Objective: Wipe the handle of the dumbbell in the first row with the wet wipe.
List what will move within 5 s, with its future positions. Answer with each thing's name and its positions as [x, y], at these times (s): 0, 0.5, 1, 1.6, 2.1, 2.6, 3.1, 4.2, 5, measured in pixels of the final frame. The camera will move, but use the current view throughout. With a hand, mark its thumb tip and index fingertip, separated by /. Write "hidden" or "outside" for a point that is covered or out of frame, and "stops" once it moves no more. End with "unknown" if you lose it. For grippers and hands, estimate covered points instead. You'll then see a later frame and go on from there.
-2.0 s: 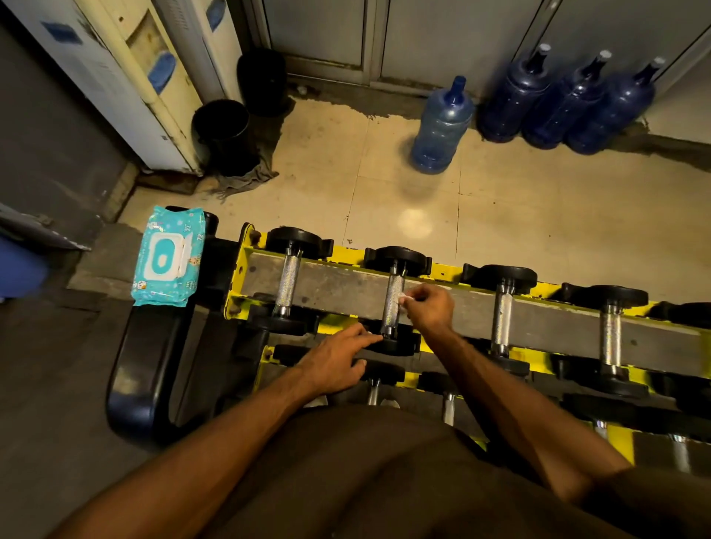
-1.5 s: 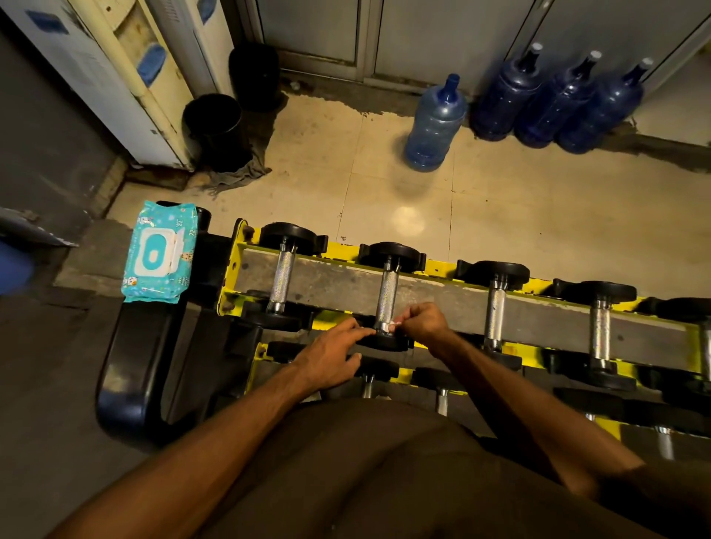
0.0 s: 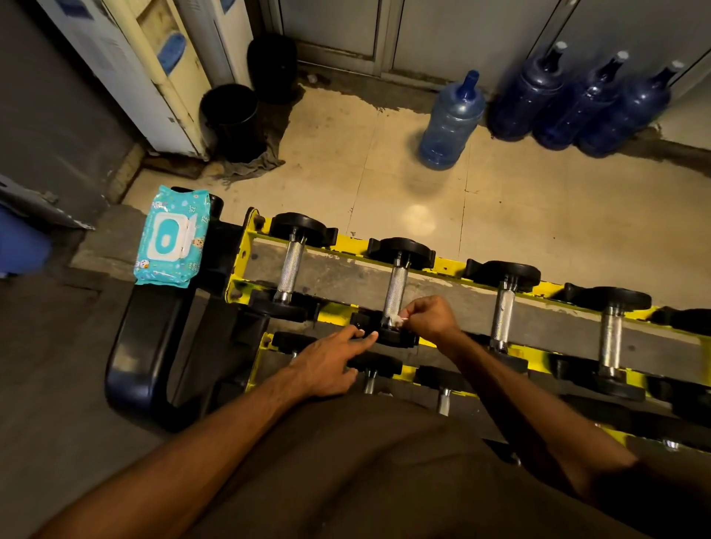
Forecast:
small white wet wipe: [400, 320] [399, 321] [383, 310] hidden hidden [402, 318] [410, 279] [395, 264] [407, 272]
left hand: [360, 365]/[378, 324] [363, 358]/[378, 323] [366, 352]/[383, 322] [365, 351]/[380, 327] [364, 348]/[383, 327] [366, 343]/[380, 325] [368, 346]/[382, 323] [361, 361]/[383, 327] [364, 349]/[384, 322]
right hand: [404, 324]/[402, 323] [400, 323]/[402, 322] [391, 314]/[388, 314] [377, 313]/[377, 306] [400, 298]/[399, 297] [406, 315]/[405, 310] [411, 282]/[405, 277] [390, 294]/[384, 288] [409, 279]/[401, 272]

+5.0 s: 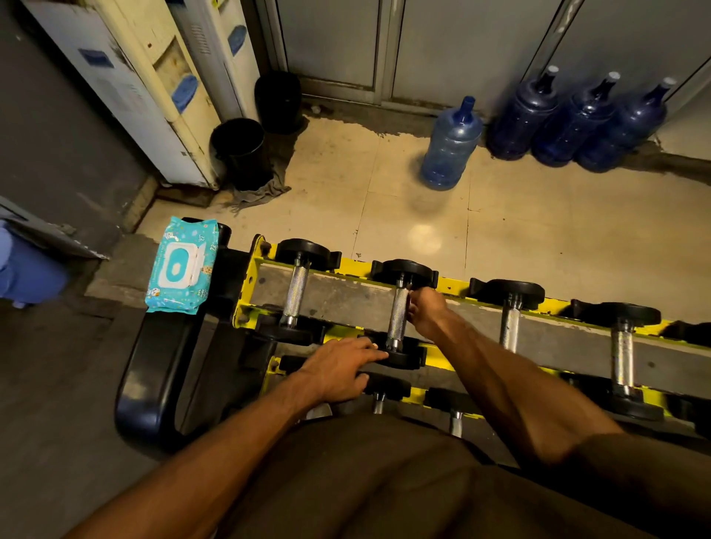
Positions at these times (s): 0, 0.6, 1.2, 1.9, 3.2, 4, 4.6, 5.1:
small white wet wipe: [410, 293] hidden hidden [391, 295] [409, 285] hidden hidden hidden
right hand: [412, 299]/[404, 293] [396, 325]/[393, 321] [388, 326]/[387, 317] [396, 327]/[391, 317] [410, 290]/[412, 285] [382, 320]/[384, 313] [400, 311]/[391, 303] [397, 318]/[394, 304]

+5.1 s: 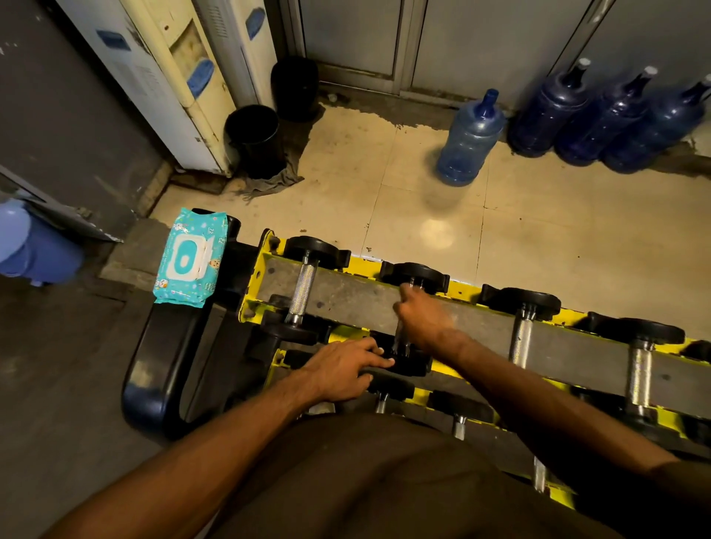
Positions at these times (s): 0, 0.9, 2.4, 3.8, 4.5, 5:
small white wet wipe: hidden [430, 312] [403, 322] [430, 345] [539, 379] [535, 380]
left hand: [373, 370]/[395, 353] [373, 370]/[394, 356] [374, 372]/[394, 351] [391, 378]/[407, 352] [497, 427]/[509, 386] [501, 443]/[511, 394]
right hand: [405, 323]/[402, 308] [429, 312]/[427, 306] [399, 330]/[399, 323] [429, 344]/[429, 344] [542, 379]/[540, 372] [498, 369]/[502, 363]

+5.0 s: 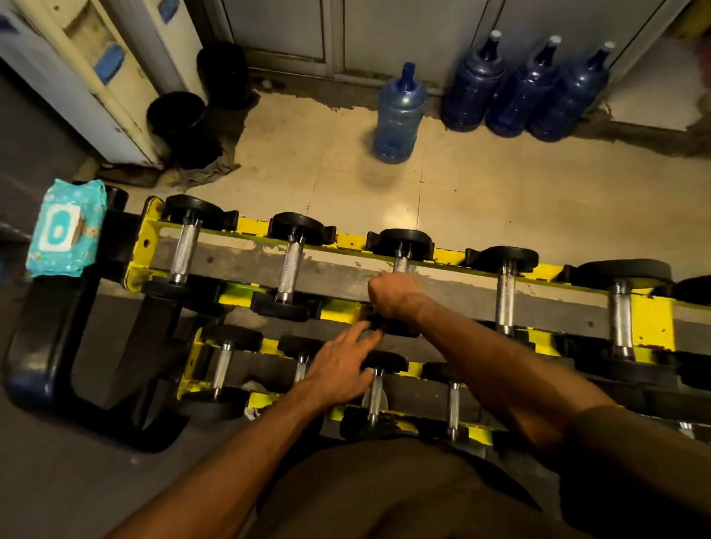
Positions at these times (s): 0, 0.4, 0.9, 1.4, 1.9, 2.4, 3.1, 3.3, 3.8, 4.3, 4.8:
small white wet wipe: [405, 309] [405, 311] [407, 313] [406, 305] [396, 298] [395, 300] [394, 302] [394, 303] [411, 284] [396, 278] [393, 263]
left hand: [372, 369]/[382, 324] [375, 361]/[383, 316] [375, 346]/[386, 310] [374, 343]/[386, 311] [375, 352]/[385, 315] stops
right hand: [375, 304]/[379, 300] [408, 310]/[406, 312] [412, 316]/[401, 315] [402, 312]/[401, 306] [398, 303]/[395, 292] [390, 294]/[390, 292] [390, 272]/[392, 267] [395, 306]/[400, 302] [415, 288]/[415, 285] [395, 284]/[396, 279] [391, 271]/[390, 264]

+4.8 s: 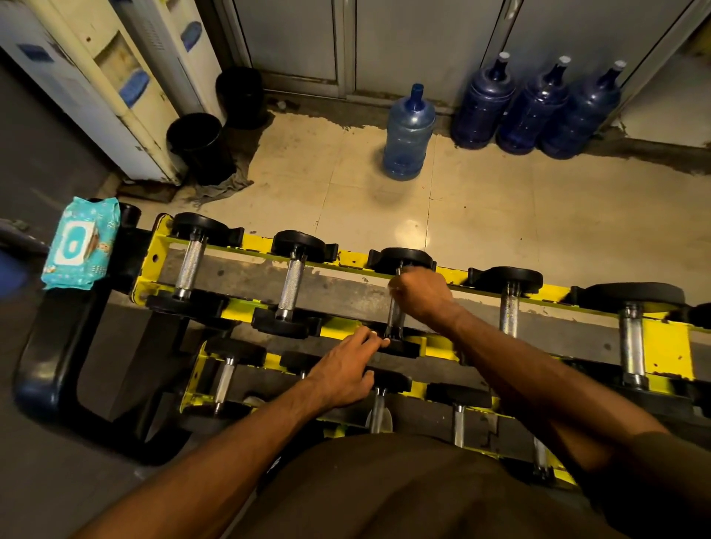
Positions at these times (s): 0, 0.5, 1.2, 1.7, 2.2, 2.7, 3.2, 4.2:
small white wet wipe: [393, 282] [388, 283] [395, 275] [399, 270] [406, 281] [412, 292] [410, 302] [406, 323]
right hand: [391, 290]/[390, 283] [387, 302]/[388, 296] [409, 283]/[406, 283] [400, 277]/[403, 269] [388, 283]/[385, 277] [409, 301]/[410, 292] [418, 286]/[408, 279] [411, 326]/[406, 321]

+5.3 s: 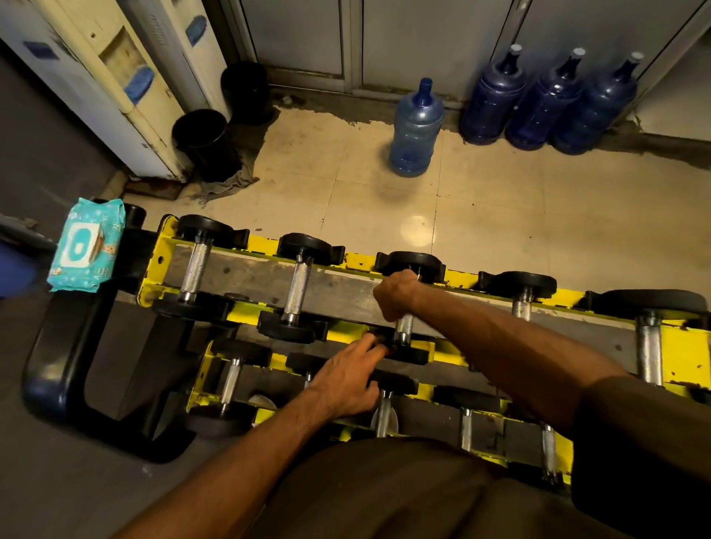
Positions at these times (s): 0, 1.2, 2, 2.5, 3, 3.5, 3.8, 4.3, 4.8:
small white wet wipe: hidden [422, 298] [417, 308] [415, 315] [411, 336] [414, 336] [405, 339] hidden hidden
left hand: [379, 381]/[391, 345] [379, 382]/[393, 340] [383, 382]/[395, 339] [383, 379]/[394, 338] [384, 381]/[394, 340] [385, 386]/[394, 344] [383, 390]/[392, 342] [383, 399]/[393, 347] [380, 394]/[395, 342]
right hand: [390, 308]/[395, 303] [418, 308]/[412, 298] [421, 301]/[409, 298] [416, 320]/[414, 313] [414, 339]/[417, 339] [416, 338]/[408, 338] [410, 341]/[408, 338] [384, 333]/[390, 333] [397, 337]/[394, 332]

